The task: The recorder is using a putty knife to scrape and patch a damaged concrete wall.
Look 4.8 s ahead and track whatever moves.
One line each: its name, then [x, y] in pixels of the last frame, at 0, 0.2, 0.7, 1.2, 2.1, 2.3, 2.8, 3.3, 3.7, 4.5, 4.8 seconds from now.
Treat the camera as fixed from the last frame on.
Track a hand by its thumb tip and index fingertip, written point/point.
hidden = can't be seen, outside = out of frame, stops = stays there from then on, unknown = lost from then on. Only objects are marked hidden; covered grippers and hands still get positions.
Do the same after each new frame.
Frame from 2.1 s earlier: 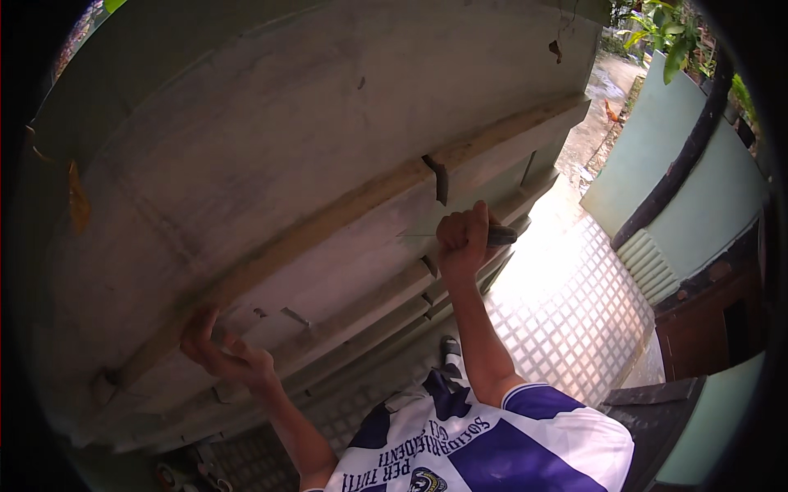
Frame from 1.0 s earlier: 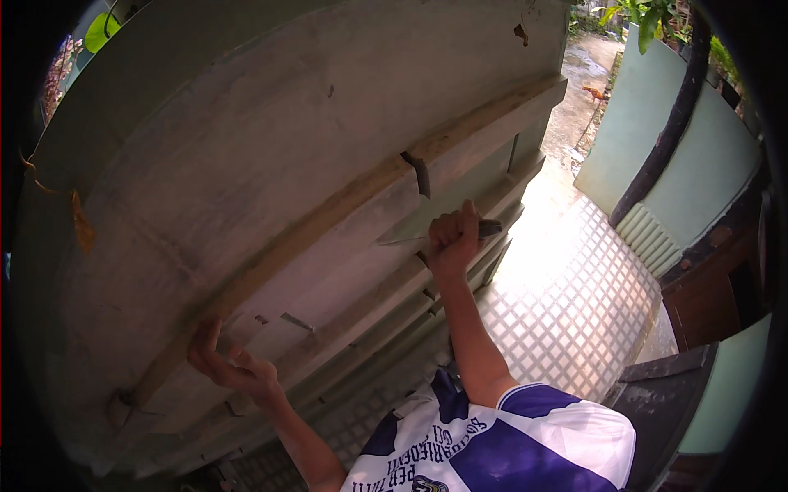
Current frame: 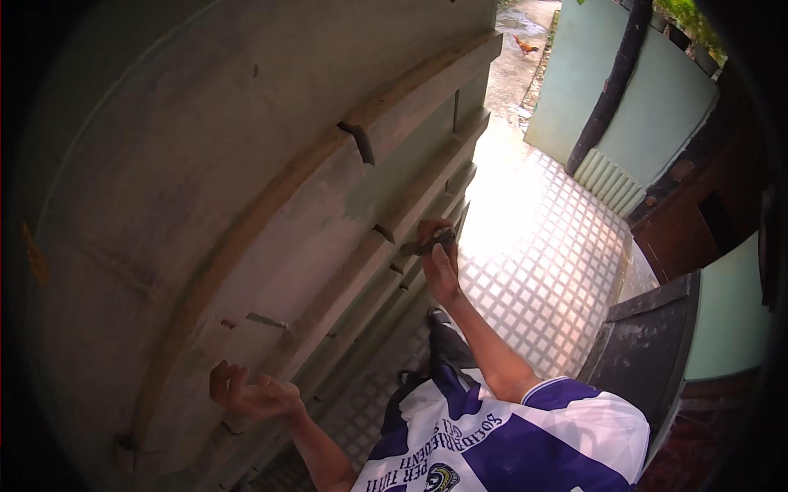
putty knife with black handle: [431, 244] [400, 243] [400, 222] [386, 225] [397, 274] [390, 288] [371, 283] [353, 274] [353, 277] [356, 264] [362, 254]
left hand: [254, 371]/[235, 362] [292, 353]/[277, 350] [265, 371]/[251, 370] [269, 381]/[257, 374] [268, 378]/[260, 376] [273, 381]/[266, 379] [238, 398]/[230, 405] [231, 347]/[180, 353] [226, 347]/[185, 329] [226, 341]/[183, 326] [224, 336]/[177, 321]
right hand: [435, 249]/[429, 228] [389, 252]/[397, 235] [371, 207]/[385, 224] [367, 212]/[374, 226] [405, 284]/[406, 270] [396, 303]/[403, 286] [362, 294]/[377, 252] [344, 262]/[355, 229] [345, 263]/[352, 232] [352, 247]/[361, 222] [362, 236]/[373, 211]

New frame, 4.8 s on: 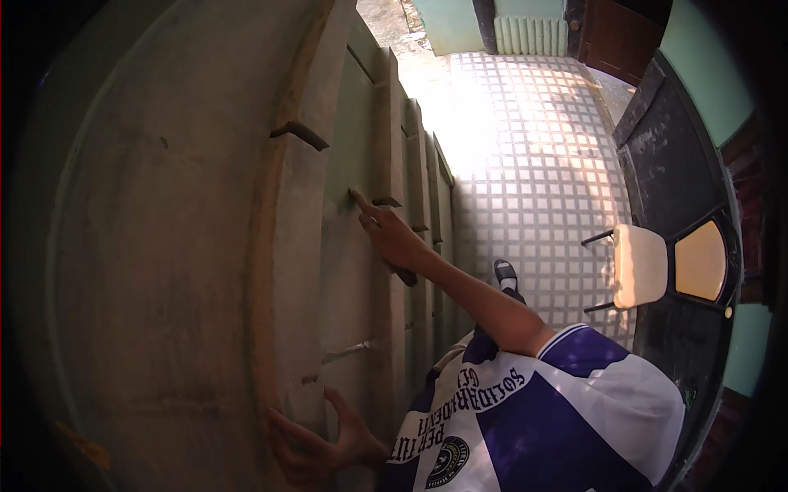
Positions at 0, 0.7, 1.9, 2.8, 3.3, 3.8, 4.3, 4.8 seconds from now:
putty knife with black handle: [379, 231] [384, 254] [364, 272] [367, 286] [359, 262] [363, 270] [360, 274] [364, 280]
left hand: [315, 391]/[263, 410] [315, 387]/[263, 407] [313, 415]/[264, 407] [315, 418]/[268, 405] [311, 410]/[265, 398] [314, 411]/[268, 393] stops
right hand: [367, 216]/[360, 189] [368, 243]/[357, 218] [348, 258]/[334, 230] [345, 268]/[333, 238] [335, 245]/[324, 217] [340, 251]/[329, 223] [338, 262]/[329, 235] [340, 264]/[329, 238]

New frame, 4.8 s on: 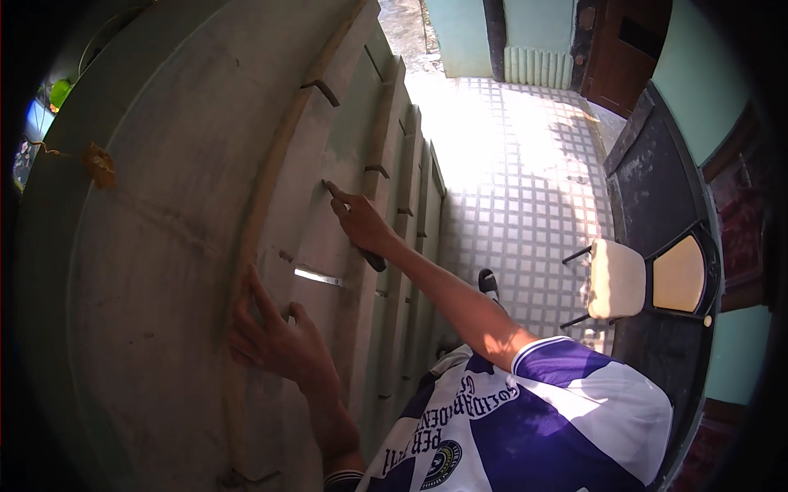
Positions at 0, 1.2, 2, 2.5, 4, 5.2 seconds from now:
putty knife with black handle: [351, 220] [356, 188] [357, 202] [359, 194] [344, 198] [349, 207]
right hand: [334, 199]/[328, 181] [341, 168]/[339, 154] [342, 181]/[339, 168] [341, 174]/[339, 161] [329, 176]/[324, 162] [332, 185]/[329, 171]

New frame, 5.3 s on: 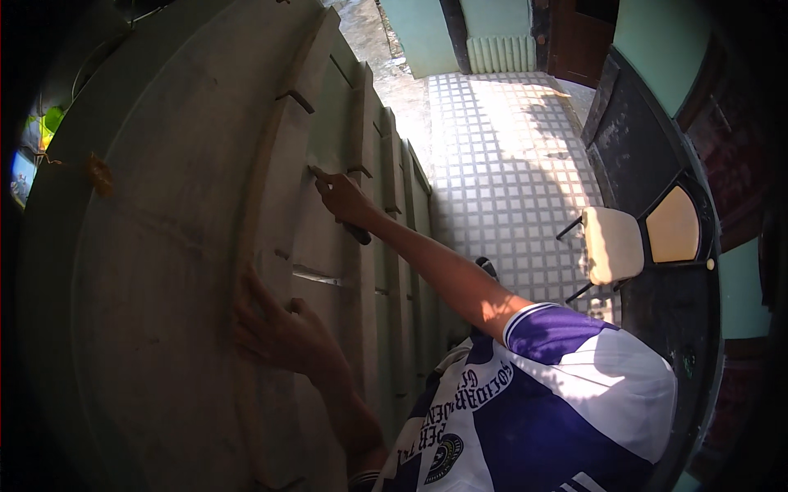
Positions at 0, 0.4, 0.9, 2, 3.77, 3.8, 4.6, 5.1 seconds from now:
putty knife with black handle: [336, 202] [334, 193] [336, 209] [341, 198] [478, 180] [480, 181] [453, 189] [450, 192]
left hand: [282, 313]/[244, 268] [280, 309]/[244, 263] [284, 318]/[245, 273] [285, 312]/[249, 275] [401, 205]/[375, 183] [402, 212]/[376, 192] [364, 406]/[351, 438] [352, 397]/[341, 434]
right hand: [321, 185]/[314, 171] [319, 176]/[315, 163] [316, 192]/[309, 176] [322, 180]/[316, 164] [463, 175]/[468, 181] [464, 176]/[470, 182] [443, 193]/[448, 194] [441, 196]/[444, 198]

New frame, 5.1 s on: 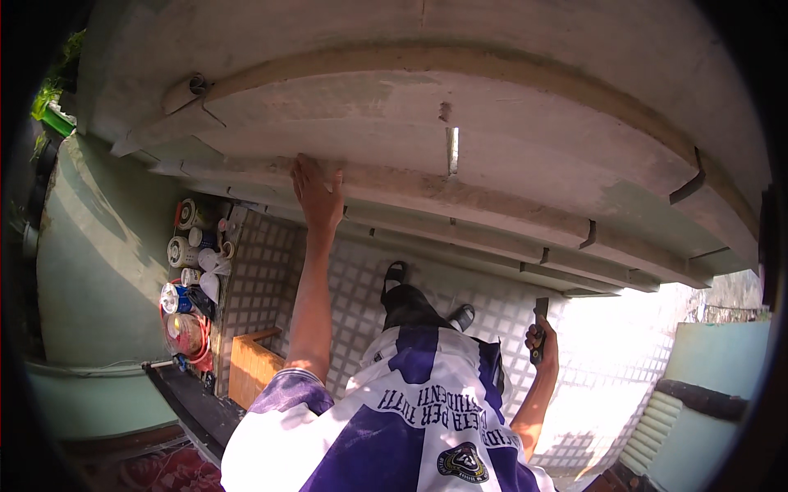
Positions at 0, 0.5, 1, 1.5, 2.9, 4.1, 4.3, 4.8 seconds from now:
putty knife with black handle: [539, 330] [534, 321] [532, 324] [537, 328] [537, 328] [541, 333] [538, 334] [567, 313]
left hand: [337, 170]/[299, 155] [374, 182]/[333, 165] [456, 210]/[407, 177] [504, 226]/[456, 184] [512, 225]/[461, 182] [576, 252]/[543, 197] [538, 257]/[516, 204] [375, 195]/[344, 166]
right hand: [540, 318]/[536, 321] [533, 309]/[527, 304] [532, 313]/[526, 306] [537, 316]/[533, 313] [538, 315]/[535, 319] [543, 321]/[538, 314] [540, 323]/[535, 318] [574, 304]/[582, 291]

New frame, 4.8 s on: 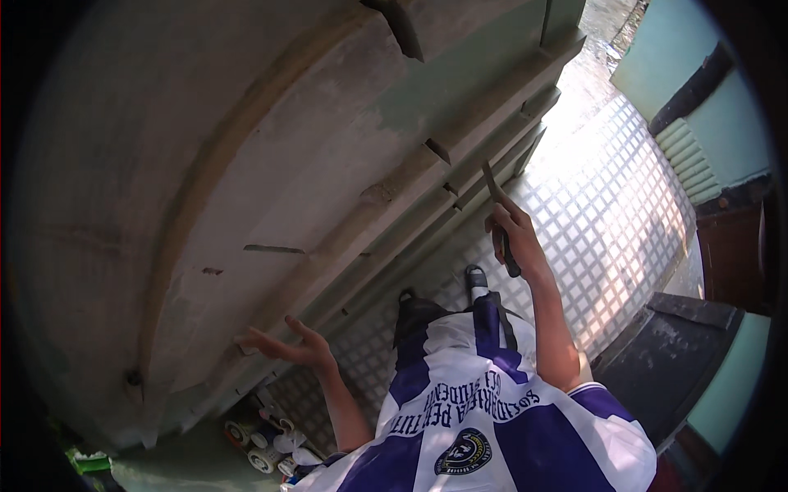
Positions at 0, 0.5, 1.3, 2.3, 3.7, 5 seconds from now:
putty knife with black handle: [501, 215] [367, 220] [328, 212] [332, 205] [330, 187] [330, 182]
left hand: [285, 318]/[247, 329] [241, 323]/[213, 326] [317, 308]/[319, 275] [323, 313]/[313, 270] [322, 313]/[302, 262] [316, 307]/[315, 269]
right hand: [495, 206]/[494, 184] [351, 212]/[357, 161] [321, 190]/[340, 150] [325, 190]/[342, 150] [325, 178]/[346, 140] [325, 169]/[340, 136]

